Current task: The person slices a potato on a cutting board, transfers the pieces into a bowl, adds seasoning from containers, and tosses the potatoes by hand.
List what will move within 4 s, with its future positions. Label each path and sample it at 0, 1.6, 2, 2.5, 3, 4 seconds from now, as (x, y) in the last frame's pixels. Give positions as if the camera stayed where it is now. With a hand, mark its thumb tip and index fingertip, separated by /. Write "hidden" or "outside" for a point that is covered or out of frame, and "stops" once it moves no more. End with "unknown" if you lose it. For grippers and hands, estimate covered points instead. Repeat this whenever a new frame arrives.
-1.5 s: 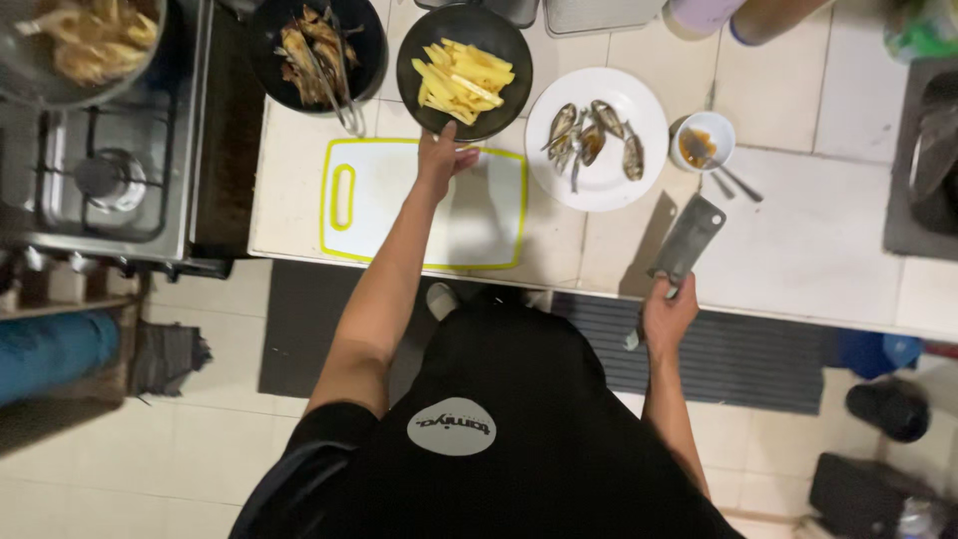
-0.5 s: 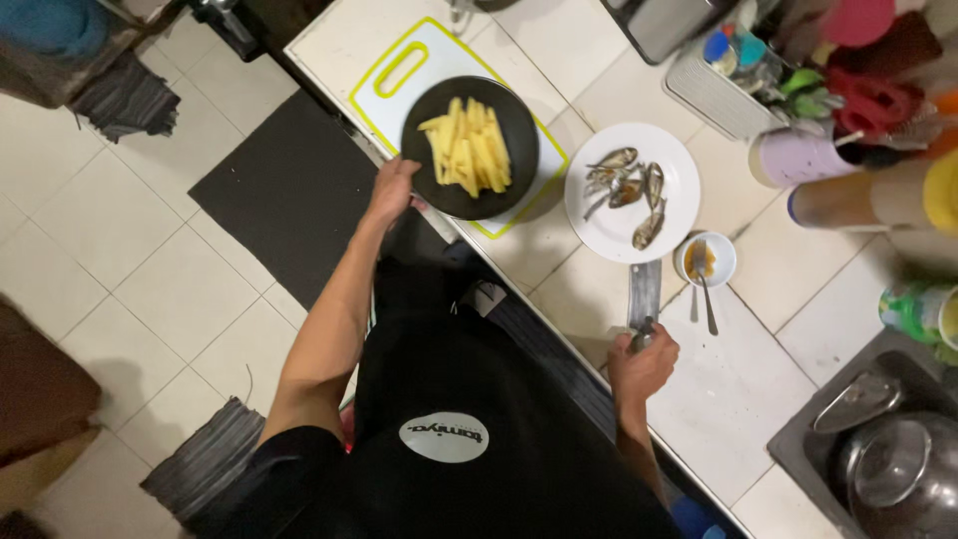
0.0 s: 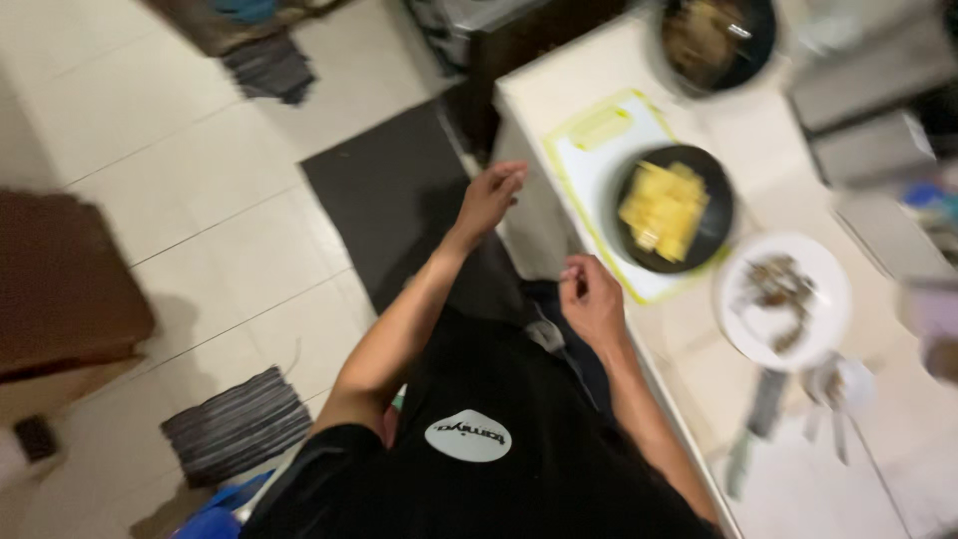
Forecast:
small clear seasoning jar: hidden hidden outside (197, 2) (392, 121) (599, 157)
white jar lid: hidden hidden outside outside (418, 111) hidden
small plastic seasoning spoon: hidden hidden hidden outside (393, 115) hidden
left hand: (515, 174)/(522, 164) outside outside outside (396, 70)/(420, 110) (629, 121)/(622, 161)
right hand: (570, 271)/(571, 263) outside outside outside (379, 117)/(379, 90) (610, 144)/(622, 103)

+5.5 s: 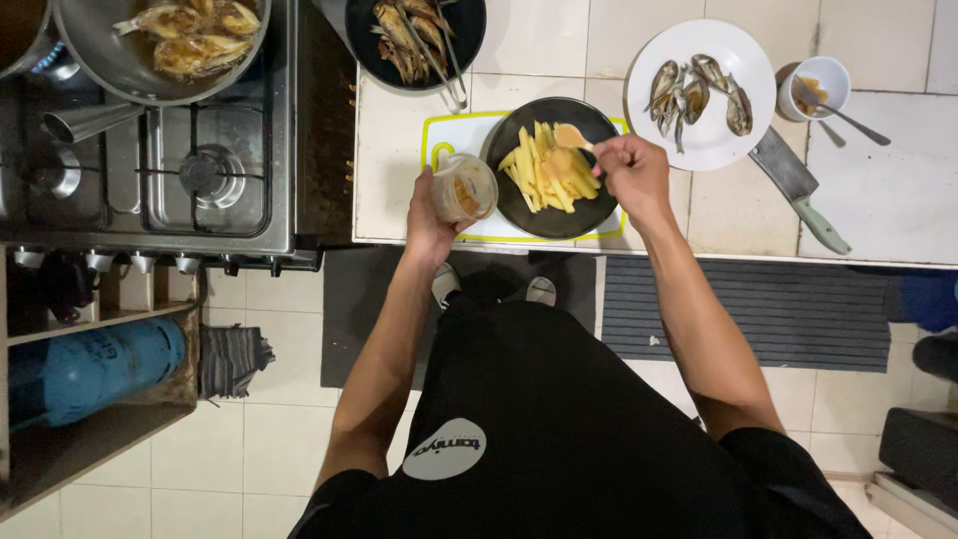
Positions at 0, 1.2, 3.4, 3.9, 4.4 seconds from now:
small clear seasoning jar: (464, 190) (488, 218) hidden hidden hidden
left hand: (424, 168)/(455, 168) (449, 211)/(475, 200) outside outside outside

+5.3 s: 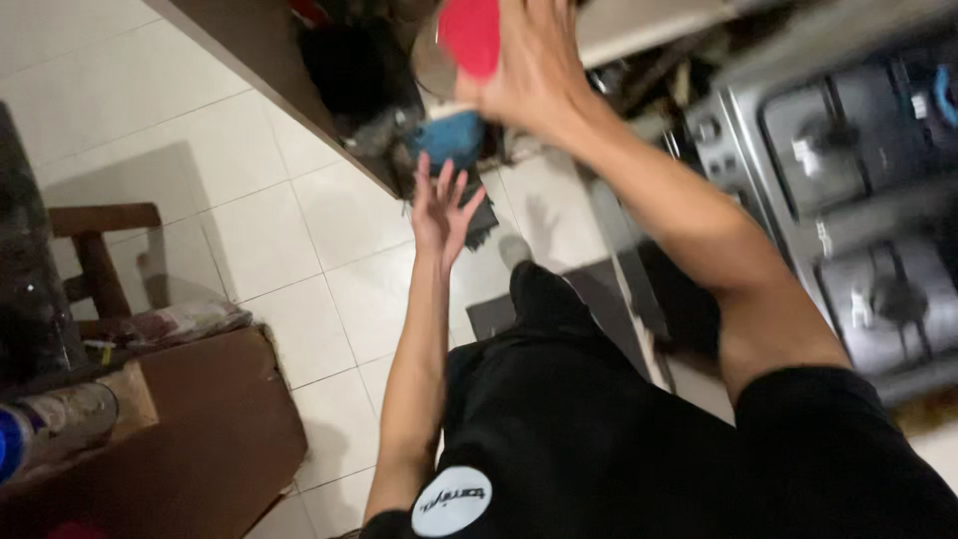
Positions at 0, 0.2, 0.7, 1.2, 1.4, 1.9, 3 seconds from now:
large clear jar of brown seasoning: (457, 63) (502, 254) (694, 465) outside outside outside outside
red jar lid: (470, 33) (547, 215) (744, 425) outside hidden hidden hidden
left hand: (417, 179)/(437, 155) (444, 257)/(495, 224) (675, 406)/(714, 422) outside outside outside outside
right hand: (468, 69)/outside (520, 288)/(565, 179) (799, 495)/(760, 474) outside outside outside outside

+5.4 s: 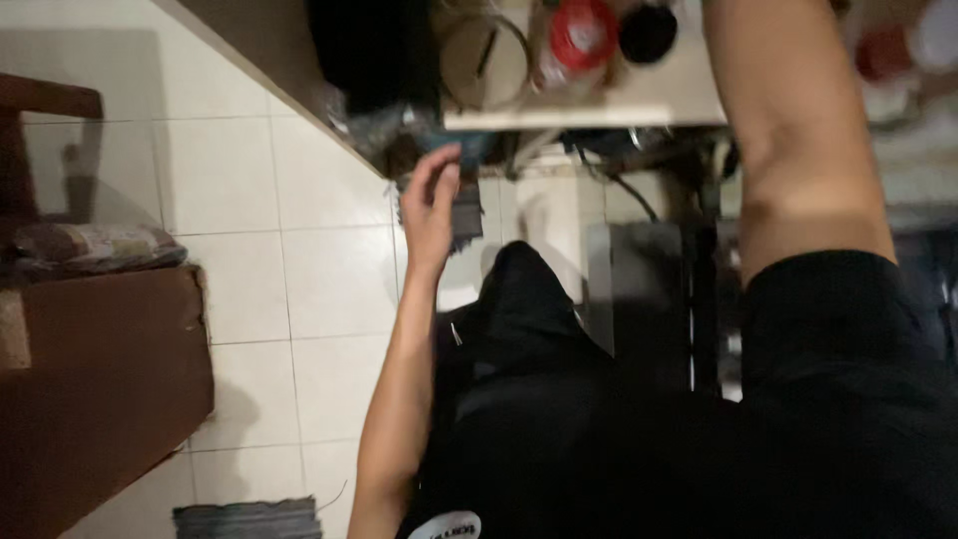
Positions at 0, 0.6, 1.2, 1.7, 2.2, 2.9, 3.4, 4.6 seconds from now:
left hand: (455, 167)/(460, 149) (422, 214)/(427, 204) (584, 362)/(594, 361) outside outside outside outside outside

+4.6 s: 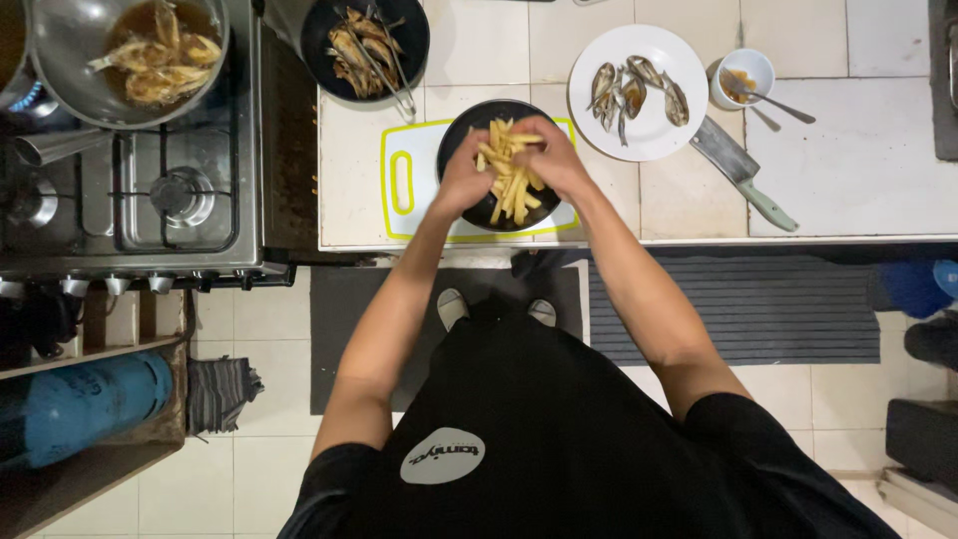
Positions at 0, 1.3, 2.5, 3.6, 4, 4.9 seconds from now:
left hand: (502, 165)/(498, 133) (504, 171)/(476, 133) (508, 174)/(499, 140) (505, 166)/(500, 126) (500, 154)/(477, 140) (487, 154)/(479, 126)
right hand: (516, 156)/(512, 133) (529, 142)/(540, 140) (512, 162)/(515, 144) (518, 165)/(511, 125) (521, 142)/(525, 153) (536, 141)/(539, 144)

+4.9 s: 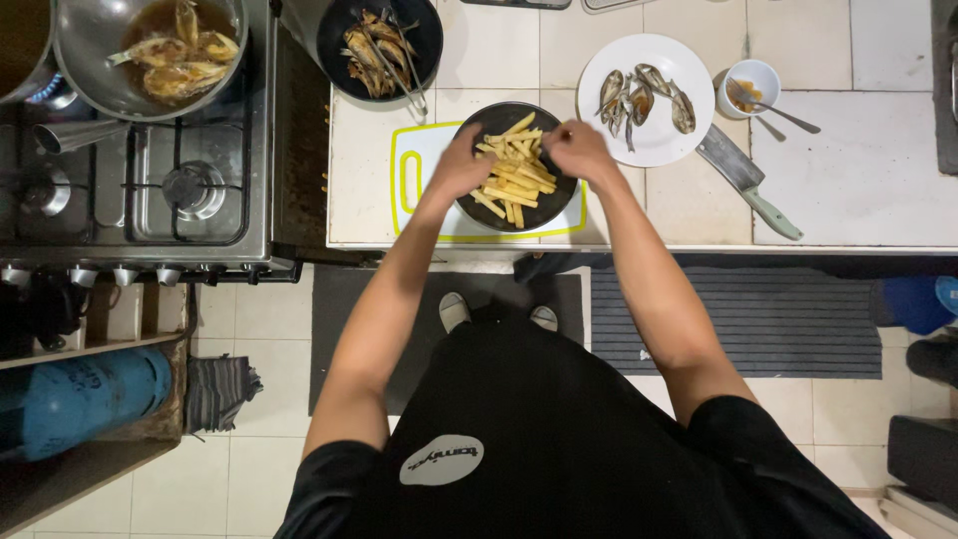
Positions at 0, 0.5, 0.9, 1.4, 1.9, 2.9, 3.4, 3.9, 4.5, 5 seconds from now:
left hand: (496, 154)/(488, 127) (514, 172)/(502, 129) (505, 165)/(501, 130) (522, 190)/(514, 154) (506, 150)/(479, 133) (499, 160)/(493, 136) (515, 173)/(505, 146) (488, 156)/(487, 134) (499, 158)/(497, 130) (517, 148)/(493, 138)
right hand: (545, 142)/(547, 145) (522, 173)/(518, 150) (546, 146)/(538, 132) (518, 166)/(520, 145) (539, 139)/(548, 133) (536, 131)/(546, 143) (519, 162)/(517, 146) (540, 134)/(546, 142) (531, 155)/(524, 130) (521, 146)/(526, 158)

